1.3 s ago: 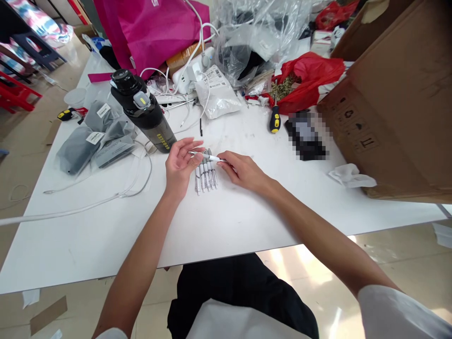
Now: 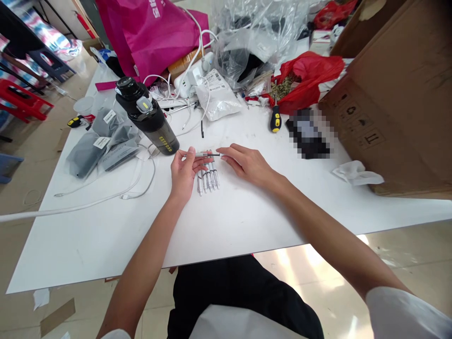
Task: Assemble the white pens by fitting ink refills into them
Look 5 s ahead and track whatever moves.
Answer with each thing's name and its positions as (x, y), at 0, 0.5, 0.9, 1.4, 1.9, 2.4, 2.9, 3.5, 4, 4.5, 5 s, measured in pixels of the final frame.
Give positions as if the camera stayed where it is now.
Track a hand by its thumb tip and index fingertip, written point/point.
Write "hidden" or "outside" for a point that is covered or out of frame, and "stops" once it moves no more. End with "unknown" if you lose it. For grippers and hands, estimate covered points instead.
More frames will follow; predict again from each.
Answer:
white pen with grey grip: (206, 155) (203, 153) (203, 154) (202, 152) (203, 153) (213, 160) (218, 164) (217, 161) (215, 162) stops
left hand: (194, 144)/(189, 158) (187, 141)/(187, 156) (191, 143)/(189, 157) (187, 143)/(184, 154) (188, 143)/(186, 154) (217, 161)/(209, 160) (218, 168)/(221, 162) (215, 164)/(218, 161) (216, 166)/(220, 157) (215, 166)/(219, 159) (217, 167)/(220, 162)
right hand: (224, 158)/(216, 152) (227, 155)/(220, 155) (227, 156)/(220, 156) (225, 155)/(221, 152) (225, 155)/(224, 154) (221, 164)/(218, 161) (223, 167)/(223, 164) (223, 163)/(220, 162) (223, 164)/(219, 165) (222, 165)/(221, 165) (220, 170)/(220, 166)

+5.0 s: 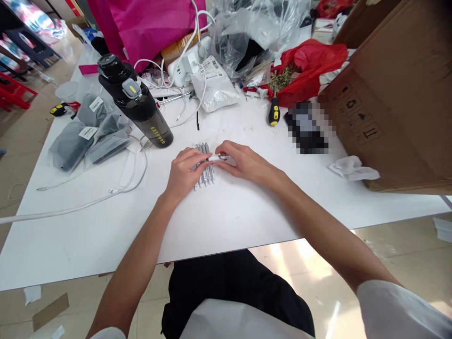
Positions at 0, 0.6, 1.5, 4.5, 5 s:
white pen with grey grip: (210, 158) (210, 158) (208, 156) (227, 163) (232, 163)
right hand: (215, 164)/(216, 160) (216, 161)/(217, 159) (220, 155)/(223, 160) (218, 175)/(218, 159) (226, 167)/(229, 168)

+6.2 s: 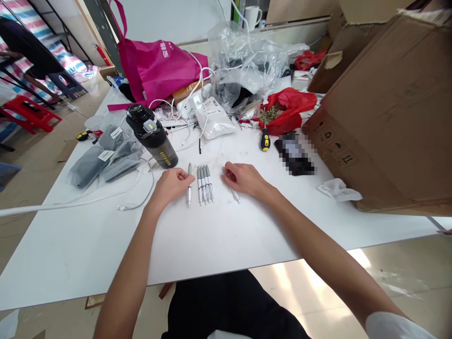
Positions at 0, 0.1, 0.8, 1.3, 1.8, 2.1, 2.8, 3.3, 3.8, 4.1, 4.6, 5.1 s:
white pen with grey grip: (189, 185) (186, 176) (206, 177) (205, 182) (208, 179) (209, 178) (210, 178) (199, 175) (202, 176) (193, 167) (201, 173) (211, 180)
left hand: (192, 179)/(186, 183) (188, 171)/(183, 176) (208, 178)/(203, 174) (201, 172)/(195, 184) (205, 176)/(202, 175) (210, 179)/(205, 175) (206, 178)/(206, 179) (198, 173)/(197, 180) (202, 176)/(202, 178) (191, 168)/(192, 169) (201, 174)/(203, 171) (211, 182)/(212, 179)
right hand: (225, 176)/(226, 175) (224, 174)/(226, 174) (210, 179)/(209, 180) (212, 177)/(215, 187) (214, 179)/(220, 185) (215, 178)/(225, 186) (216, 178)/(215, 181) (219, 173)/(216, 167) (219, 175)/(216, 174) (225, 167)/(222, 168) (221, 172)/(219, 172) (213, 182)/(217, 181)

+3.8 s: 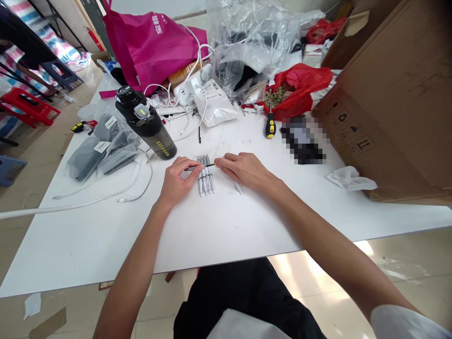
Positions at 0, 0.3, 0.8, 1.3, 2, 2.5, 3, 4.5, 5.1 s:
white pen with grey grip: (201, 167) (191, 157) (200, 164) (212, 170) (211, 172) (207, 169) (208, 169) (212, 167) (233, 150)
left hand: (201, 166)/(202, 168) (189, 158)/(191, 159) (200, 164)/(202, 161) (211, 173)/(212, 169) (212, 174)/(212, 170) (209, 172)/(210, 167) (209, 173)/(210, 168) (208, 171)/(207, 167) (212, 176)/(208, 171)
right hand: (219, 165)/(217, 164) (226, 157)/(223, 158) (221, 162)/(219, 162) (213, 173)/(218, 172) (216, 172)/(216, 175) (216, 170)/(213, 170) (216, 172)/(216, 172) (214, 166)/(222, 173) (248, 124)/(238, 142)

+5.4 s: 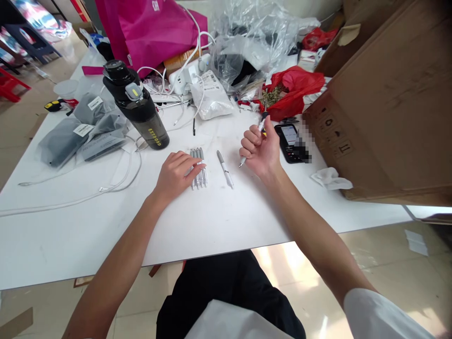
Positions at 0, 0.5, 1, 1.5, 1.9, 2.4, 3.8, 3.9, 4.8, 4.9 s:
white pen with grey grip: (254, 141) (259, 144) (233, 131) (232, 147) (234, 159) (230, 166) (226, 173) stops
white pen with grey grip: (192, 170) (192, 170) (192, 170) (183, 161) (182, 156) (178, 151) (183, 155) (188, 156) (193, 160) (190, 160)
left hand: (204, 165)/(202, 165) (200, 163)/(201, 162) (188, 163)/(189, 159) (187, 165)/(185, 159) (184, 150)/(183, 147) (180, 147)/(182, 143) (193, 153)/(185, 151) (199, 157)/(190, 155) (195, 155)/(189, 167) (192, 153)/(184, 171)
right hand: (275, 106)/(253, 135) (289, 107)/(262, 136) (243, 119)/(235, 131) (227, 146)/(223, 147) (232, 157)/(231, 153) (229, 163)/(236, 166) (223, 150)/(226, 158) (216, 155)/(216, 154) (213, 159)/(212, 162) (213, 159)/(212, 162)

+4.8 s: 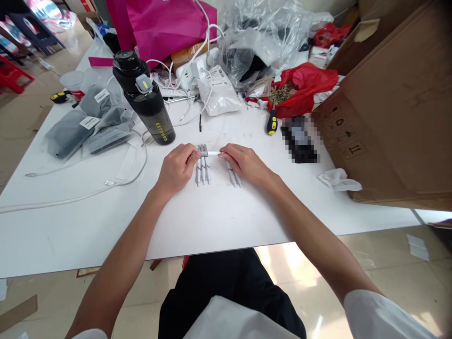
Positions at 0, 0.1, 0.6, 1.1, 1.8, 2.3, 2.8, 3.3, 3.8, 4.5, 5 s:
white pen with grey grip: (210, 153) (209, 153) (210, 150) (211, 150) (211, 151) (208, 149) (201, 148) (202, 150) (196, 143) (208, 157) (211, 159)
left hand: (203, 151)/(196, 163) (201, 148)/(191, 167) (196, 145)/(194, 160) (200, 147)/(197, 145) (206, 155)/(205, 150) (197, 145)/(194, 159) (197, 145)/(195, 154) (199, 146)/(197, 154) (189, 140)/(188, 149) (209, 158)/(208, 156) (212, 162)/(212, 157)
right hand: (220, 155)/(219, 158) (220, 155)/(218, 158) (224, 153)/(221, 155) (224, 153)/(219, 153) (224, 154)/(219, 154) (227, 152)/(227, 150) (227, 149)/(219, 143) (224, 152)/(224, 151) (231, 146)/(226, 148) (219, 159)/(217, 157) (216, 162)/(218, 164)

